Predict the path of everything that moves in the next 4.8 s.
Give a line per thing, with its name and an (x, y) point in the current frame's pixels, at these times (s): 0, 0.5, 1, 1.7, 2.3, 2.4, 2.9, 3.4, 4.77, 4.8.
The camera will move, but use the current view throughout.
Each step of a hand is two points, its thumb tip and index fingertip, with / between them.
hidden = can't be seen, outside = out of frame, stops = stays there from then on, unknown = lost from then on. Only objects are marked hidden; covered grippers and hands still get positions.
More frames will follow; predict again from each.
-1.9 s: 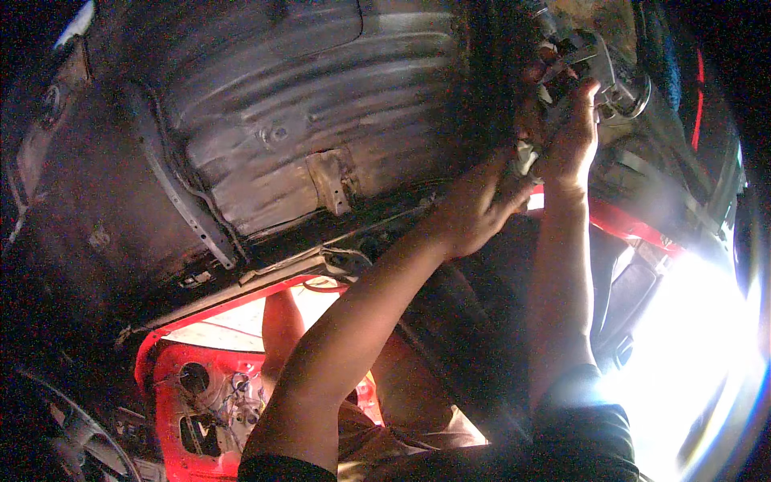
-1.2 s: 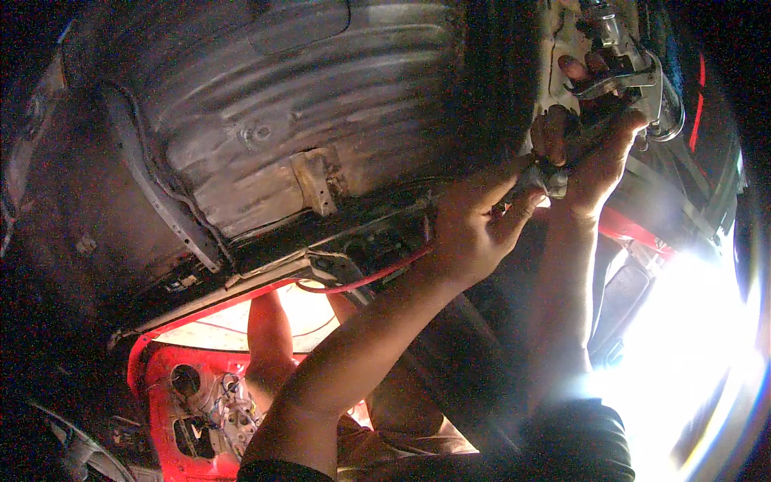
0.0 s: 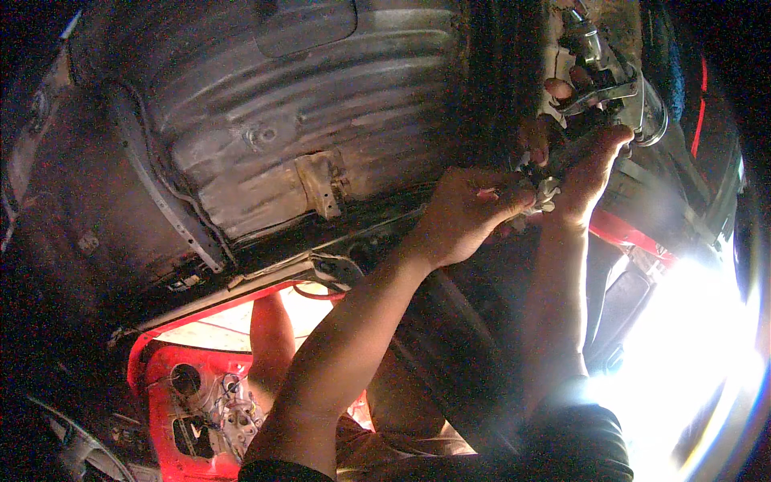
paint spray gun with silver cup and red hose: (596, 102) (583, 88) (481, 94) (491, 82) (516, 66) (528, 56) (505, 35) (501, 68) outside outside
left hand: (529, 198)/(527, 206) (520, 203)/(515, 179) unknown
right hand: (620, 127)/(577, 84) (592, 105)/(557, 95) (450, 105)/(443, 126) (460, 93)/(455, 105) (486, 70)/(482, 83) (499, 55)/(486, 64) (477, 19)/(471, 31) (479, 54)/(476, 63) outside outside

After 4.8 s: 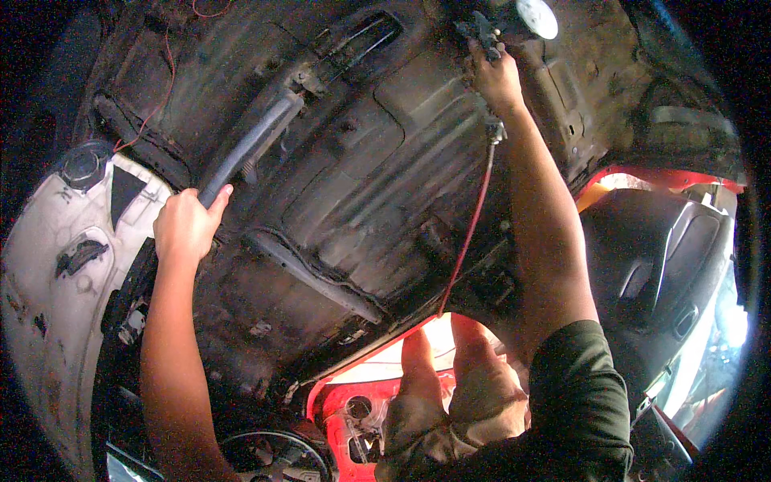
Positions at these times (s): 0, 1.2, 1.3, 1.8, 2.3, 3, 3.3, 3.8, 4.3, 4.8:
paint spray gun with silver cup and red hose: (492, 30) (440, 100) (448, 94) (460, 84) (405, 132) (389, 157) (392, 147) (345, 180) (338, 214) (403, 255)
left hand: (230, 190)/(194, 202) (226, 191)/(188, 205) (227, 191)/(191, 207) (224, 184)/(188, 202) (225, 184)/(186, 202) (224, 182)/(182, 202) (222, 180)/(180, 196) (222, 179)/(179, 190) (224, 175)/(174, 185) (233, 182)/(184, 190)
right hand: (469, 45)/(475, 54) (422, 126)/(429, 110) (427, 115)/(439, 102) (437, 95)/(448, 88) (389, 153)/(400, 144) (372, 176)/(385, 166) (375, 165)/(387, 152) (335, 208)/(340, 187) (324, 240)/(333, 226) (382, 272)/(392, 260)

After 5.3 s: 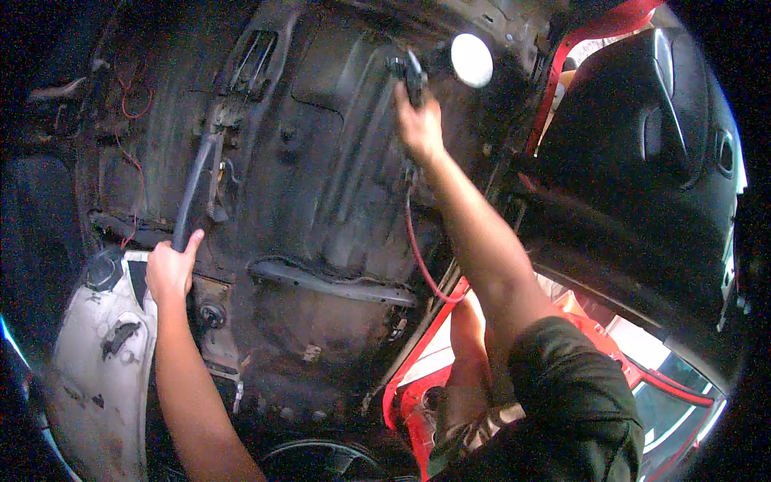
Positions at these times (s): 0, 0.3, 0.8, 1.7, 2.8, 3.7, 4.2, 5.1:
paint spray gun with silver cup and red hose: (426, 71) (423, 35) (485, 77) (409, 48) (490, 89) (410, 31) (465, 72) (396, 53)
right hand: (398, 88)/(399, 98) (396, 45)/(399, 55) (464, 81)/(469, 92) (386, 57)/(390, 64) (468, 92)/(471, 108) (387, 42)/(391, 54) (442, 78)/(451, 85) (374, 65)/(385, 69)

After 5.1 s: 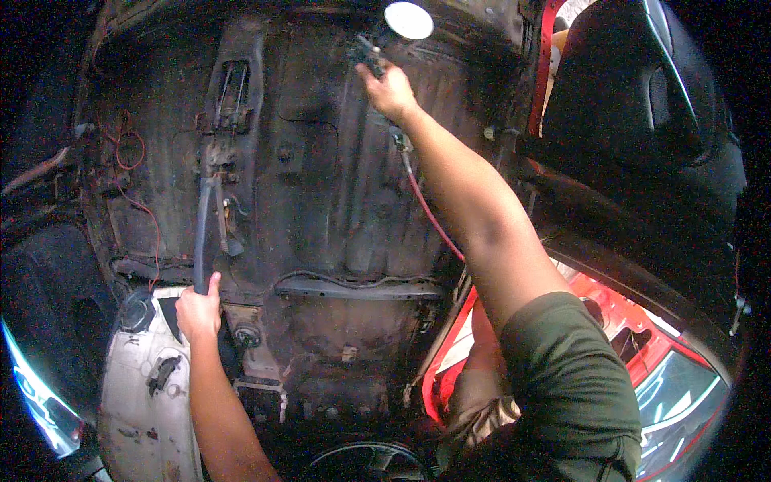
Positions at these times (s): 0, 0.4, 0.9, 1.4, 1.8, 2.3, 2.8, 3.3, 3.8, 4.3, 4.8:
paint spray gun with silver cup and red hose: (377, 49) (496, 86) (391, 52) (380, 56) (485, 80) (366, 36) (339, 67) (346, 44) (333, 71) (326, 37) (310, 81)
right hand: (356, 68)/(370, 67) (470, 92)/(485, 104) (367, 76)/(382, 68) (358, 77)/(372, 75) (460, 94)/(474, 102) (358, 58)/(370, 46) (345, 92)/(354, 86) (357, 67)/(361, 51) (338, 99)/(347, 88) (321, 57)/(333, 40) (317, 109)/(330, 98)

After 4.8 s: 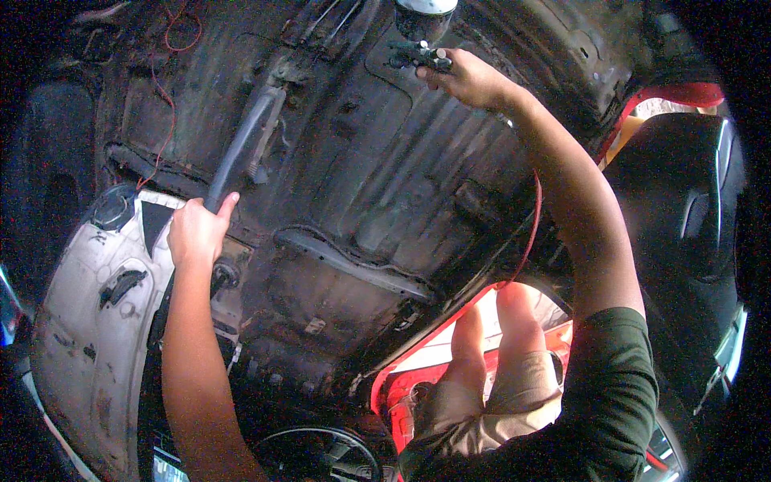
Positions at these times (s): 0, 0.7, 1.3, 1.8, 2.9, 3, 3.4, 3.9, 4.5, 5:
paint spray gun with silver cup and red hose: (423, 48) (440, 67) (490, 51) (496, 107) (578, 141) (571, 139) (533, 109) (545, 132) (525, 122) (521, 119)
left hand: (236, 196)/(207, 217) (236, 195)/(207, 215) (234, 193)/(204, 213) (234, 192)/(203, 210) (230, 191)/(195, 199) (231, 192)/(198, 202) stops
right hand: (420, 76)/(430, 73) (444, 96)/(453, 87) (485, 77)/(491, 63) (474, 124)/(480, 120) (551, 150)/(560, 164) (544, 147)/(552, 159) (510, 118)/(507, 129) (523, 141)/(529, 149) (503, 129)/(505, 140) (501, 128)/(502, 137)

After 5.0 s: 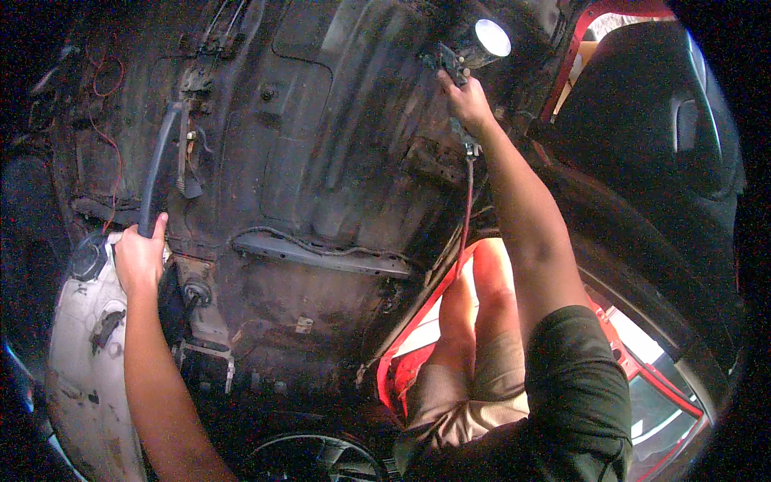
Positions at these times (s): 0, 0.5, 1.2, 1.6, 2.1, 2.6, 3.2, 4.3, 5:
paint spray gun with silver cup and red hose: (460, 59) (469, 57) (497, 60) (490, 29) (533, 95) (465, 171) (481, 28) (452, 138) (462, 295)
left hand: (163, 214)/(144, 235) (162, 214)/(144, 234) (163, 213)/(146, 235) (165, 213)/(145, 234) (167, 212)/(143, 230) (169, 212)/(140, 232) (166, 213)/(146, 238) (166, 215)/(139, 232) (460, 264)/(435, 220)
right hand: (438, 74)/(445, 84) (445, 72)/(450, 82) (475, 75)/(486, 84) (465, 43)/(471, 54) (505, 110)/(517, 121) (437, 203)/(458, 192) (458, 23)/(470, 44) (425, 167)/(431, 151) (448, 345)/(447, 314)

